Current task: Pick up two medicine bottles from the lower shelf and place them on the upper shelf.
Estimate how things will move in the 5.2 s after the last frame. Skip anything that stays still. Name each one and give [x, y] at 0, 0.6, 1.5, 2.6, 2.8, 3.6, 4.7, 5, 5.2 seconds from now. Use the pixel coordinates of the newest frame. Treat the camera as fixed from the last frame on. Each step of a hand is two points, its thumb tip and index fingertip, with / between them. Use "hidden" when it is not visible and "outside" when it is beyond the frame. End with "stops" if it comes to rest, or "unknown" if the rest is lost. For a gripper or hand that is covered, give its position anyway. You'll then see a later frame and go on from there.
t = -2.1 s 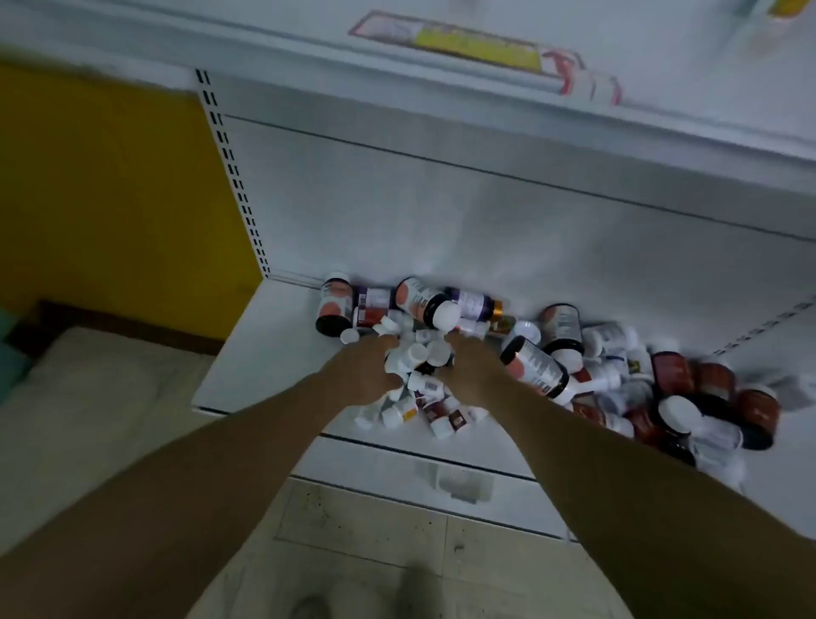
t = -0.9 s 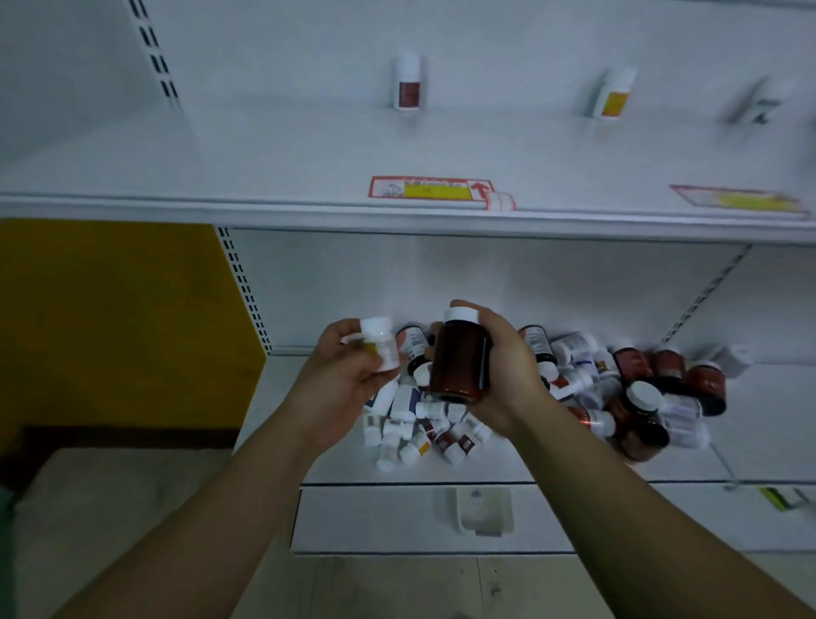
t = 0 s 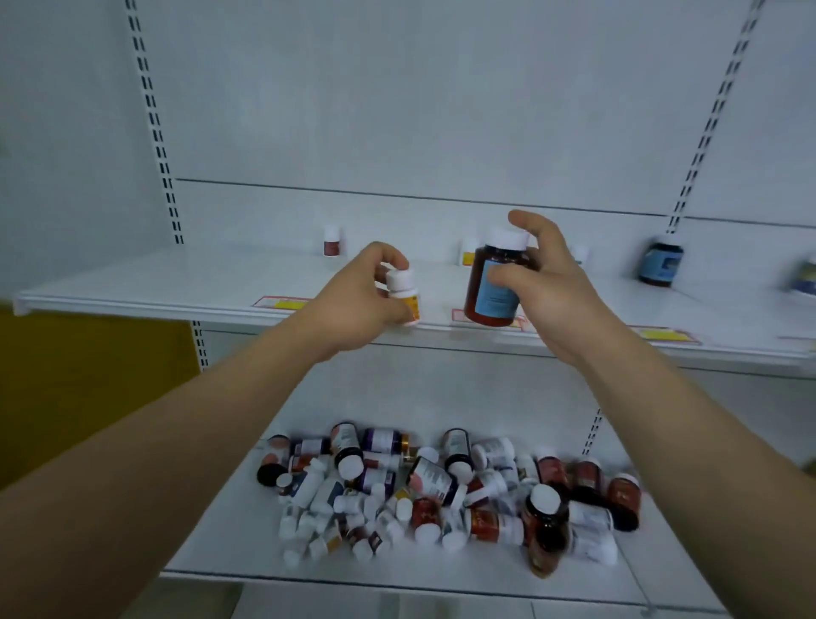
small white bottle with yellow label: [403, 296] [483, 273] [488, 246] [482, 257] stops
brown bottle with blue label: [496, 277] [530, 266] [546, 256] [729, 277] [727, 274] [698, 265] stops
left hand: [418, 307]/[412, 270] [492, 279]/[490, 251] [512, 261]/[502, 228] [725, 313]/[669, 293] [721, 314]/[666, 294] [707, 296]/[660, 276] [363, 530]/[354, 541] [373, 474]/[348, 469] [376, 458]/[341, 428]
right hand: [489, 269]/[504, 213] [518, 263]/[534, 228] [537, 251]/[550, 220] [725, 298]/[731, 239] [720, 291]/[730, 242] [701, 247]/[715, 209] [426, 477]/[431, 445] [428, 492]/[438, 453] [434, 499]/[439, 457]

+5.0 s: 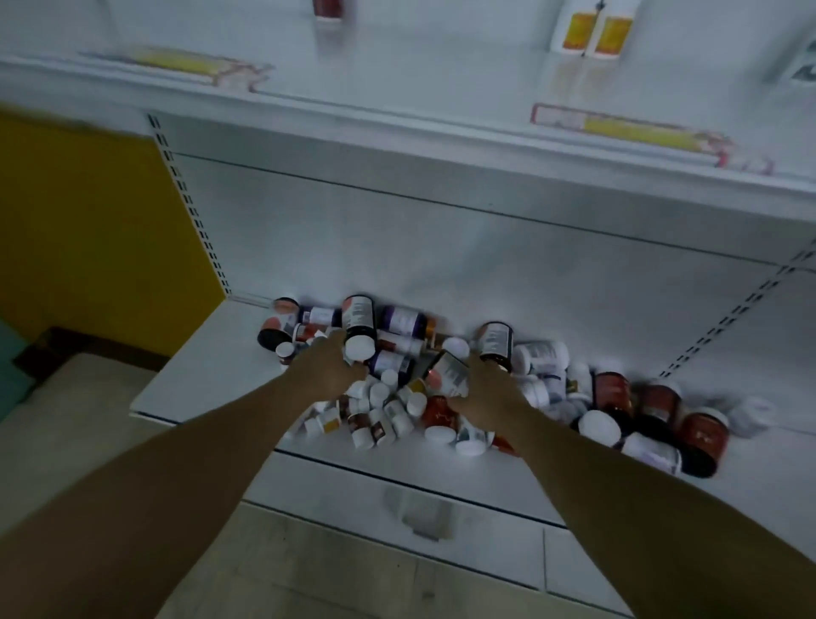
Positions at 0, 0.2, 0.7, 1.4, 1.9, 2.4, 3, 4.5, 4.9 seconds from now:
dark bottle with pink and white label: [358, 325] [358, 325] [360, 310] [427, 461] hidden hidden hidden hidden hidden
dark bottle with pink and white label: [447, 375] [447, 375] [450, 337] [642, 512] hidden hidden hidden hidden hidden
left hand: [374, 369]/[350, 354] [388, 345]/[350, 303] [359, 320]/[349, 294] [413, 319]/[487, 393] unknown
right hand: [445, 398]/[467, 352] [453, 403]/[469, 354] [439, 353]/[466, 322] [678, 532]/outside unknown

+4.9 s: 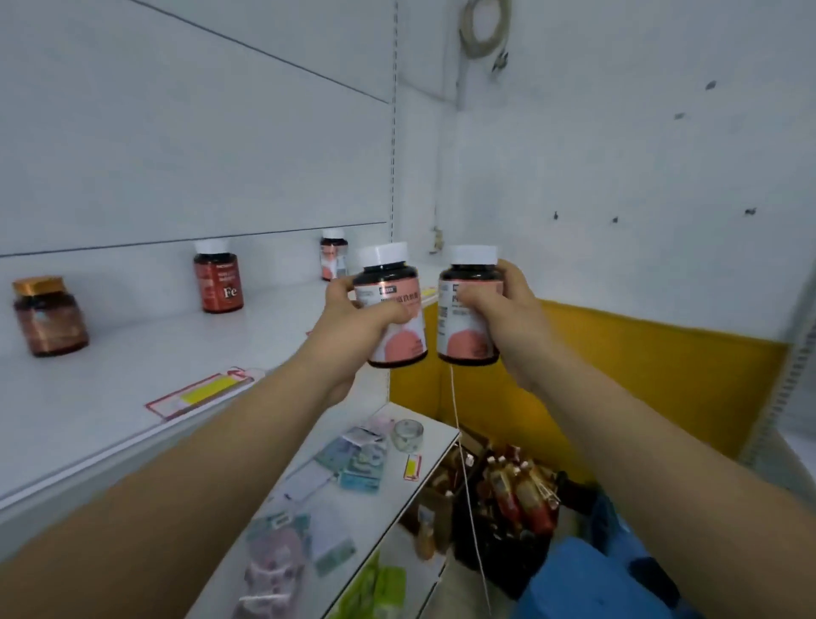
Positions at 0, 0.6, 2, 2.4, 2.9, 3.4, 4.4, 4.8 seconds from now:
dark bottle with pink and white label: [389, 305] [353, 266] [358, 257] [354, 265] stops
dark bottle with pink and white label: [469, 305] [395, 255] [359, 250] hidden hidden hidden hidden hidden
left hand: [406, 315]/[372, 275] [366, 272]/[338, 251] [370, 260]/[329, 244] [316, 274]/[275, 261] unknown
right hand: [455, 288]/[472, 261] [389, 246]/[393, 234] [365, 241]/[357, 219] [286, 227]/[261, 203] unknown

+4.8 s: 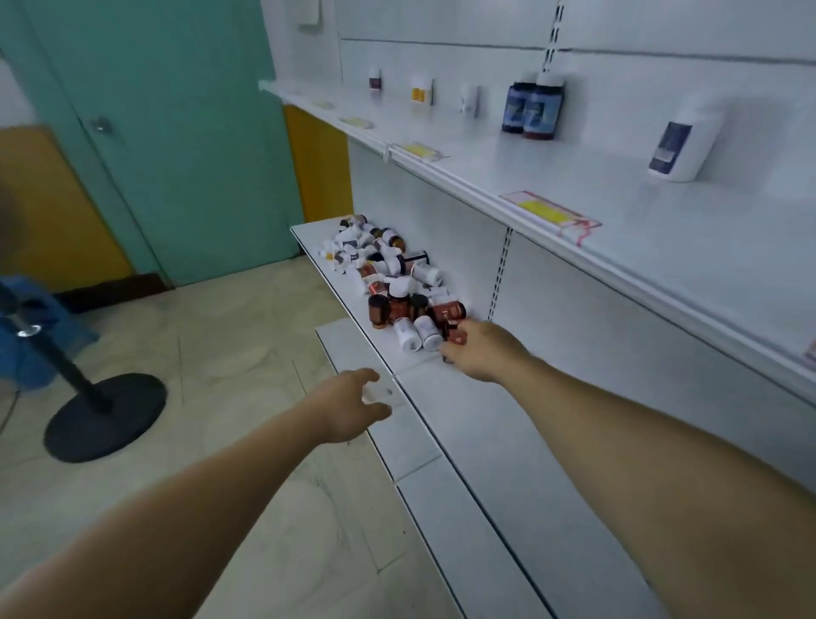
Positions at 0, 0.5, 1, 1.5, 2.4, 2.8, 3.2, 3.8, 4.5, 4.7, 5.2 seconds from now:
white bottle with red heartbeat label: hidden [370, 269] [370, 269] [370, 267] [322, 205] [304, 211] [270, 411] hidden hidden hidden hidden
white bottle with red heartbeat label: hidden [378, 290] [378, 290] [376, 286] [313, 225] [287, 241] [108, 608] hidden hidden hidden hidden
left hand: [391, 404]/[378, 370] [336, 291]/[338, 279] [346, 262]/[350, 254] [362, 273]/[365, 265] [299, 210]/[318, 202] [261, 222]/[306, 199] [208, 419]/[260, 390] unknown
right hand: [437, 343]/[458, 337] [380, 278]/[401, 279] [361, 260]/[382, 263] [372, 291]/[390, 282] [311, 220]/[341, 203] [277, 221]/[323, 221] [79, 564]/[105, 578] unknown

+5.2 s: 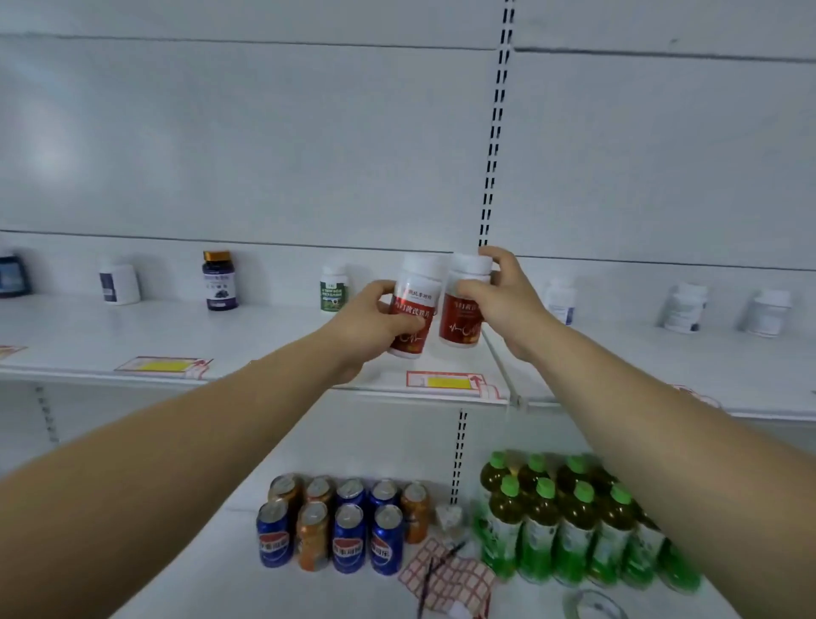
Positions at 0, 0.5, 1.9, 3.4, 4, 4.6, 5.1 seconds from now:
left hand: [422, 322]/[410, 289] [430, 318]/[416, 293] outside outside outside outside outside
right hand: [452, 284]/[473, 249] [457, 297]/[470, 256] outside outside outside outside outside

